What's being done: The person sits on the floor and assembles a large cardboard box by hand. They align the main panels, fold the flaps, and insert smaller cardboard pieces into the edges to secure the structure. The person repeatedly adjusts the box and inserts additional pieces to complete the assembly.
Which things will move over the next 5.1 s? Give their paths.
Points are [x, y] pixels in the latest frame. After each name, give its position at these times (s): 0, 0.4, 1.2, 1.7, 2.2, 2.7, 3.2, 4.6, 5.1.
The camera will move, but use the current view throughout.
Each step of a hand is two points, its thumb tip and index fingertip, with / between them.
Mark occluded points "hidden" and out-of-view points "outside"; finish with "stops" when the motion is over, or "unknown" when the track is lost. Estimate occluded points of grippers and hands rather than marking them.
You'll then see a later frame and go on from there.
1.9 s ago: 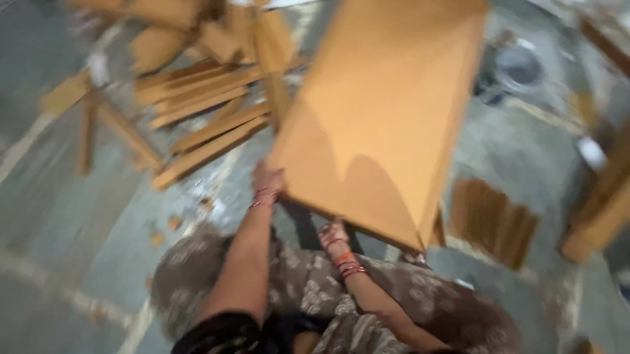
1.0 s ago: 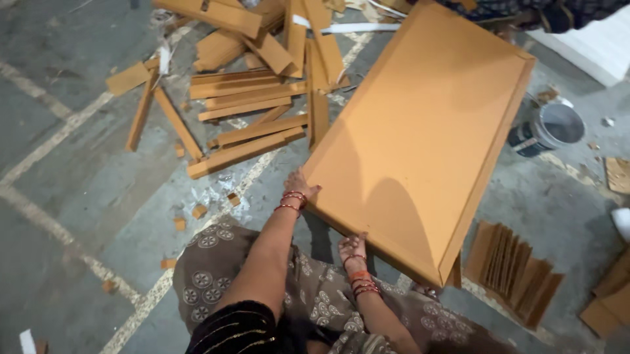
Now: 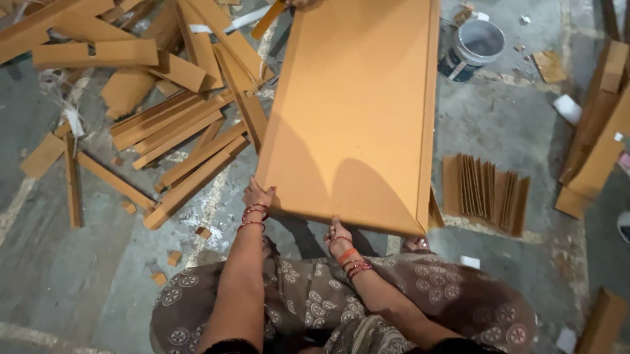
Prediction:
right hand: [334, 210]/[332, 217] [340, 211]/[336, 218] [336, 209]/[336, 218] [339, 209]/[338, 216] [337, 209]/[335, 221] [337, 211]/[336, 218] [335, 212]/[334, 218] [337, 212]/[347, 213] [336, 214]/[346, 215]

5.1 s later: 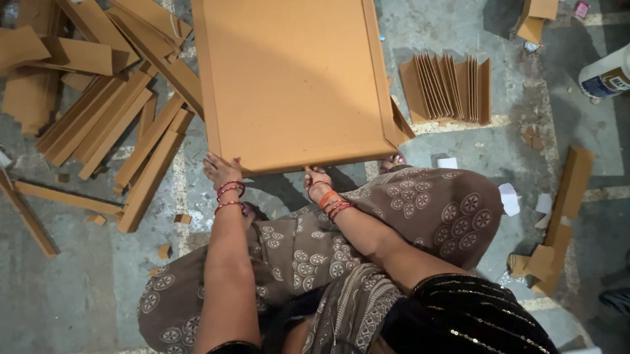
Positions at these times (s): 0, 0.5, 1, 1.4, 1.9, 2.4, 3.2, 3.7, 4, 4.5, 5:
left hand: [238, 157]/[204, 150] [238, 157]/[202, 150] [238, 158]/[203, 150] [238, 158]/[203, 151] [227, 151]/[216, 159] [299, 172]/[297, 180] [300, 166]/[306, 167] [304, 149]/[301, 147] [305, 154]/[304, 153] [303, 150]/[307, 152] [304, 155]/[306, 156]
right hand: [304, 164]/[314, 161] [302, 163]/[314, 159] [302, 161]/[313, 160] [303, 164]/[314, 163] [302, 156]/[312, 154] [296, 155]/[306, 154] [300, 176]/[300, 167] [316, 173]/[312, 177] [324, 141]/[326, 128] [325, 162]/[318, 148] [324, 160]/[316, 147]

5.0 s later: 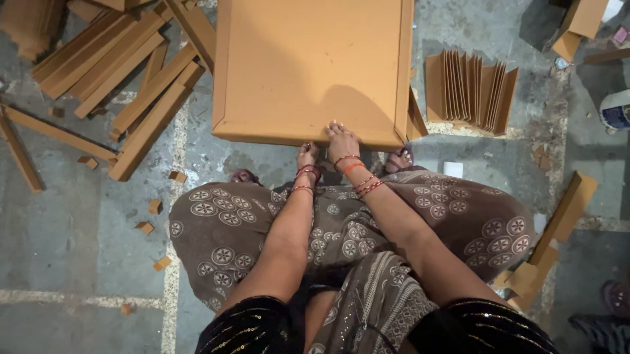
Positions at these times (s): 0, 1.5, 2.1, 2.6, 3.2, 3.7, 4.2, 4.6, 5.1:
folded cardboard corner piece: [416, 116] [416, 116] [416, 116] [431, 76] [341, 25] [336, 53] [320, 63] [326, 73] [331, 71]
left hand: [315, 134]/[316, 135] [350, 139]/[350, 148] [341, 95]/[352, 102] [339, 96]/[348, 104] [345, 69]/[336, 61] [334, 64]/[325, 58] [320, 79]/[315, 81] [316, 87]/[311, 85] [331, 94]/[295, 78]
right hand: [333, 143]/[327, 128] [378, 97]/[376, 96] [424, 97]/[438, 94] [447, 88]/[447, 91] [363, 65]/[361, 61] [373, 81]/[373, 71] [496, 130]/[498, 127] [461, 190]/[463, 190] [449, 208]/[451, 207]

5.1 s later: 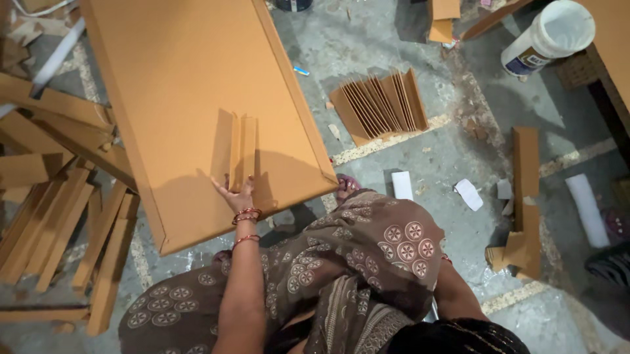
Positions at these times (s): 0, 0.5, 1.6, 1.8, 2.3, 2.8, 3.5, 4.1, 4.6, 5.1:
folded cardboard corner piece: [243, 151] [244, 153] [265, 147] [262, 146] [301, 113] [310, 106] [311, 102] [303, 104] [298, 109] [298, 109]
white foam strip: [403, 187] [397, 187] [364, 104] [352, 85] outside outside outside outside [348, 6] [338, 66]
left hand: [249, 175]/[210, 176] [228, 180]/[232, 177] [252, 170]/[242, 163] [250, 163]/[248, 163] [280, 115]/[276, 112] [296, 90]/[288, 85] [290, 88]/[284, 85] [284, 100]/[277, 97] [288, 101]/[270, 82] [302, 105]/[284, 85]
right hand: [407, 230]/[410, 226] [410, 220]/[414, 216] [399, 120]/[400, 116] [386, 101]/[390, 95] outside outside outside [342, 10]/[340, 15] [387, 32]/[384, 32] [378, 74]/[377, 61]

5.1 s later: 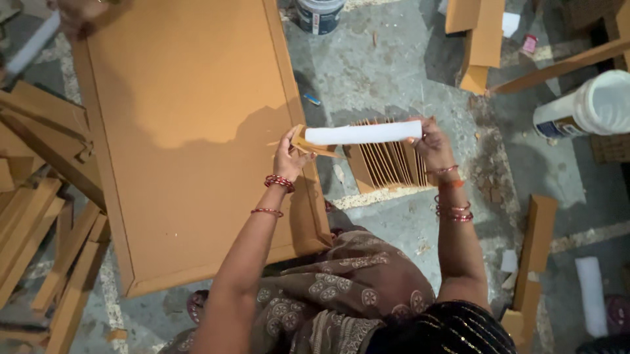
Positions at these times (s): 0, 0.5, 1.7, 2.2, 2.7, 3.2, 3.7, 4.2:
folded cardboard corner piece: [311, 144] [314, 147] [326, 148] [318, 141] [317, 141] [309, 138] [328, 137] [321, 136]
white foam strip: [364, 133] [361, 137] [380, 130] [402, 123] [376, 129] [368, 134] [415, 104] [466, 212]
left hand: [315, 156]/[298, 130] [321, 159]/[306, 132] [319, 161]/[307, 134] [299, 160]/[283, 137] [303, 156]/[289, 134] [316, 152]/[300, 129] [310, 153]/[295, 131] [297, 153]/[281, 129]
right hand: [408, 139]/[410, 123] [359, 151]/[364, 123] [373, 137]/[370, 131] [420, 128]/[398, 128] [376, 135]/[375, 132] [361, 139]/[365, 132] [431, 124]/[409, 109] [488, 218]/[460, 208]

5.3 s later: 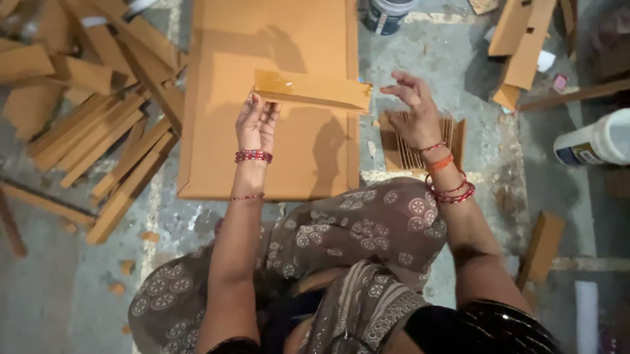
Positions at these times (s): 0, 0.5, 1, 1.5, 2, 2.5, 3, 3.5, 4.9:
folded cardboard corner piece: [313, 92] [279, 96] [281, 128] [320, 126] [527, 42] hidden hidden hidden hidden
folded cardboard corner piece: hidden hidden hidden hidden hidden [404, 128] [404, 129] [323, 94] [266, 123]
left hand: [256, 98]/[257, 88] [220, 115]/[233, 110] [186, 147]/[185, 149] [186, 139]/[169, 134] [215, 137]/[206, 128] [232, 133]/[232, 130] [259, 127]/[257, 123] [271, 117]/[286, 115] [252, 135]/[244, 124]
right hand: [389, 116]/[387, 93] [322, 113]/[325, 103] [303, 140]/[307, 135] [350, 118]/[353, 114] [500, 65]/[506, 52] [412, 153]/[420, 149] [424, 133]/[425, 137] [350, 109]/[352, 103] [287, 141]/[286, 105]

